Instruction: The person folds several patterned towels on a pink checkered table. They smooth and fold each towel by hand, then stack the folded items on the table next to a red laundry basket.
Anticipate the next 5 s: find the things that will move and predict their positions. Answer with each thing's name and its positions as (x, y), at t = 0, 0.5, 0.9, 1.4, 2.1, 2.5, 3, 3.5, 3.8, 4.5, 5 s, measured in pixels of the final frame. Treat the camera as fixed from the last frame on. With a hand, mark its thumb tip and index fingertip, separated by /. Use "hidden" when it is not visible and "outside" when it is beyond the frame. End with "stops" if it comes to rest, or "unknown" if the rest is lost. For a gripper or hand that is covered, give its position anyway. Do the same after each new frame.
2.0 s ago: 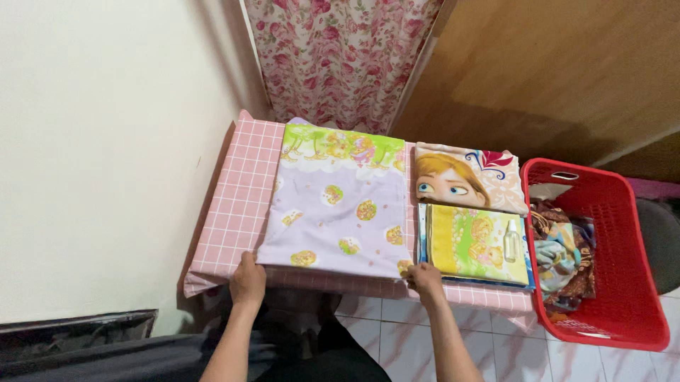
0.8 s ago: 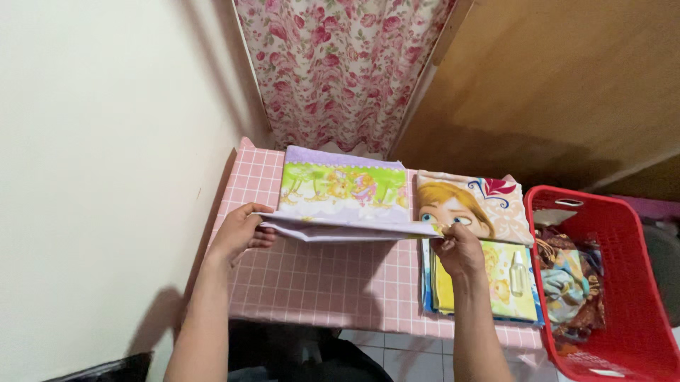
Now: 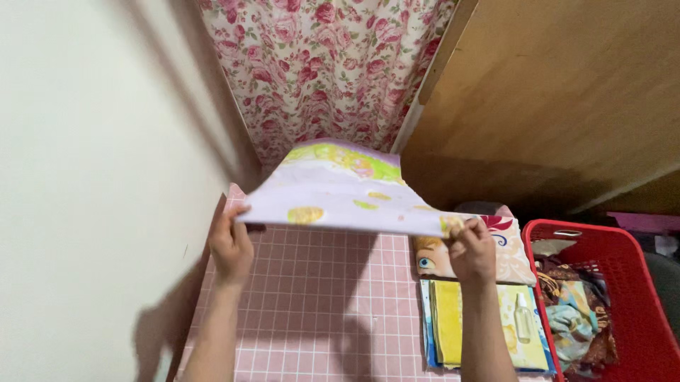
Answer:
lavender cartoon-print cloth with green border: (342, 189) (339, 228) (345, 254) (343, 261) (340, 286) stops
left hand: (238, 220)/(247, 211) (268, 282)/(269, 277) (264, 324)/(260, 316) (243, 326)/(239, 323) (257, 372)/(248, 373) (322, 376)/(318, 328) (321, 375)/(305, 317) (281, 277)/(274, 257) (350, 312)/(343, 283) (329, 355)/(321, 325) (276, 379)/(256, 346)
right hand: (460, 231)/(467, 231) (418, 280)/(420, 283) (430, 326)/(433, 333) (445, 336)/(450, 341) (413, 381)/(423, 381) (334, 365)/(324, 333) (372, 277)/(384, 248) (353, 332)/(367, 296) (347, 320)/(354, 287) (338, 351)/(347, 320) (389, 373)/(409, 345)

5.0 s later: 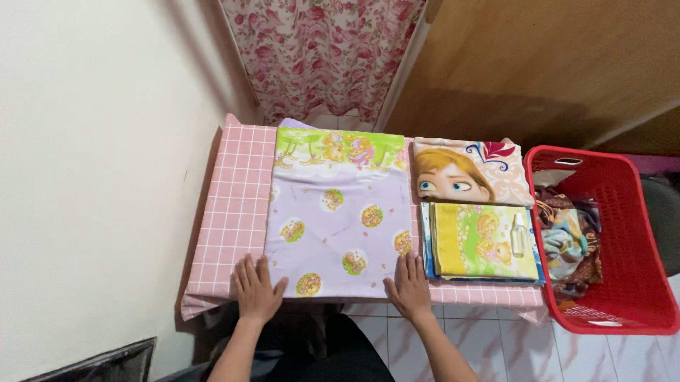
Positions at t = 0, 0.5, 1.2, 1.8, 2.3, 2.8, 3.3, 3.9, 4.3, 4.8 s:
lavender cartoon-print cloth with green border: (339, 209) (339, 209) (338, 216) (339, 206) (341, 208) (337, 213) (340, 212) (340, 210) (334, 210) (310, 215)
left hand: (285, 282)/(265, 255) (296, 295)/(297, 282) (346, 284)/(347, 270) (306, 263)/(304, 256) (283, 289)/(288, 295) (263, 292)/(254, 284) (270, 299)/(262, 292) (300, 292)/(288, 262) (261, 218)/(258, 227) (170, 214)/(179, 211)
right hand: (386, 278)/(405, 255) (409, 282)/(416, 286) (395, 213)/(404, 200) (419, 254)/(418, 248) (410, 286)/(411, 280) (396, 204)/(398, 203) (415, 235)/(418, 234) (371, 207)/(372, 202) (338, 225)/(334, 219) (398, 281)/(410, 283)

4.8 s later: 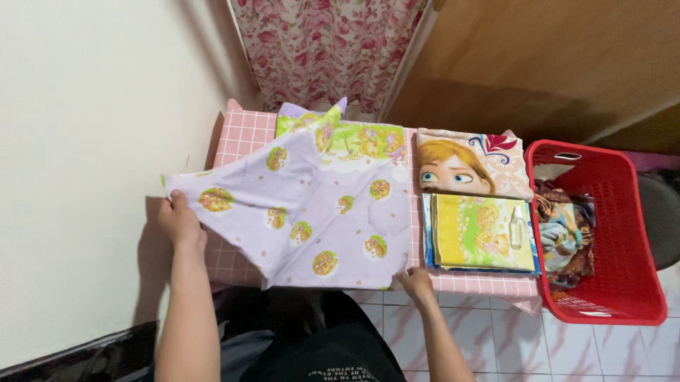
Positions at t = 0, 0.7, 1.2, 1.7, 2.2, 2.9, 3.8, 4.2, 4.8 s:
lavender cartoon-print cloth with green border: (313, 202) (332, 143) (353, 49) (369, 140) (358, 172) (351, 184) (346, 187) stops
left hand: (175, 191)/(184, 189) (137, 100)/(149, 84) outside (186, 199)/(185, 194) (207, 203)/(210, 202) (200, 246)/(199, 242) (317, 235)/(309, 222) (363, 227)/(347, 198) (381, 182)/(376, 164)
right hand: (397, 271)/(409, 273) (539, 123)/(523, 124) (638, 37)/(619, 26) (572, 204)/(560, 194) (523, 214)/(519, 215) (514, 255)/(511, 260) (428, 235)/(440, 223) (390, 216)/(399, 190) (414, 182)/(418, 161)

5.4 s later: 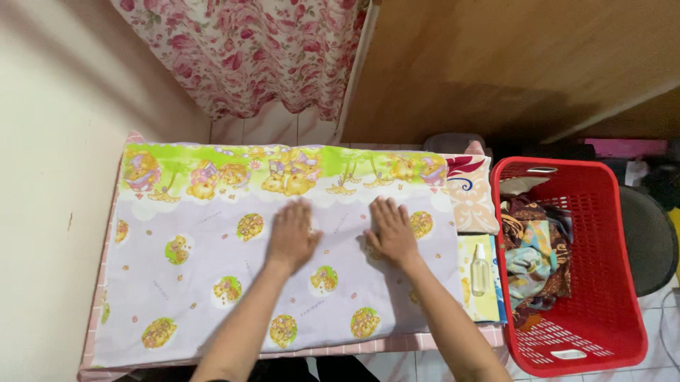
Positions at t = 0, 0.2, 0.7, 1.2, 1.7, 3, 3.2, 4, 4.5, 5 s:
left hand: (313, 229)/(298, 203) (331, 253)/(316, 224) (270, 238)/(251, 215) (187, 220)/(174, 198) (199, 196)/(194, 173) (241, 289)/(228, 261) (236, 306)/(223, 278) (326, 350)/(333, 314) (326, 344)/(334, 315) (323, 345)/(332, 312)
right hand: (372, 227)/(382, 199) (378, 229)/(391, 202) (341, 241)/(352, 211) (307, 242)/(322, 212) (206, 207)/(217, 177) (256, 294)/(268, 261) (286, 307)/(298, 274) (452, 300)/(463, 308) (457, 291)/(463, 301) (466, 294)/(465, 287)

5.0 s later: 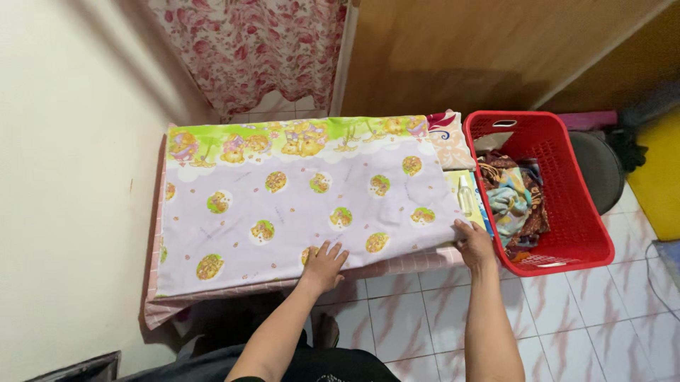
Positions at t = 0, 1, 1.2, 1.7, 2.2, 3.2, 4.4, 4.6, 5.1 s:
lavender cartoon-print cloth with green border: (306, 199) (262, 198) (259, 200) (262, 196) (241, 204) (237, 201) (245, 166) (252, 141) (267, 58)
left hand: (341, 280)/(346, 251) (253, 236)/(257, 236) (243, 223)/(246, 221) (215, 178)/(216, 185) (181, 267)/(179, 271) (170, 281)/(164, 286) (127, 196)/(127, 189) (142, 137)/(140, 133) (140, 25)/(137, 24)
right hand: (459, 221)/(458, 218) (289, 254)/(285, 246) (327, 245)/(327, 236) (327, 261)/(330, 256) (314, 270)/(313, 264) (314, 270)/(310, 265) (359, 173)/(359, 168) (351, 127)/(347, 121) (370, 43)/(362, 31)

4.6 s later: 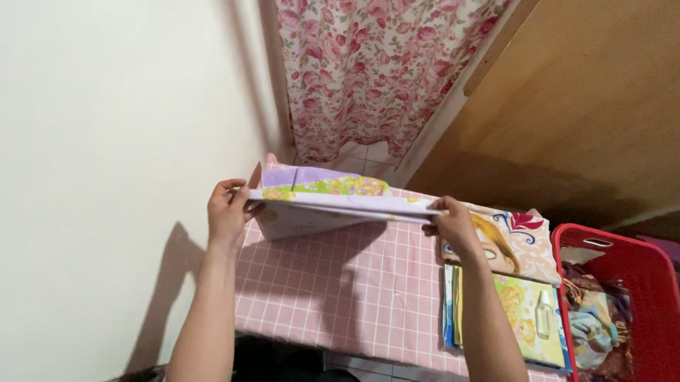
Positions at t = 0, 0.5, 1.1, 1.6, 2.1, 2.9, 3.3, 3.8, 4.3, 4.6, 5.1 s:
lavender cartoon-print cloth with green border: (335, 207) (374, 135) (360, 211) (377, 174) (365, 250) (357, 275) (352, 279) (355, 283) (352, 273) (352, 273) (350, 264)
left hand: (244, 187)/(243, 183) (276, 94)/(274, 93) (276, 252)/(276, 254) (274, 187)/(280, 183) (273, 291)/(277, 293) (268, 346)/(268, 346) (260, 357)/(262, 357) (265, 358)/(248, 353) (298, 264)/(279, 254) (310, 223)/(302, 226) (307, 187)/(298, 188)
right hand: (434, 215)/(431, 209) (478, 146)/(476, 135) (431, 271)/(439, 266) (480, 233)/(489, 232) (441, 329)/(443, 320) (424, 380)/(423, 367) outside outside (387, 304)/(399, 280) (392, 267)/(406, 245) (417, 215)/(415, 198)

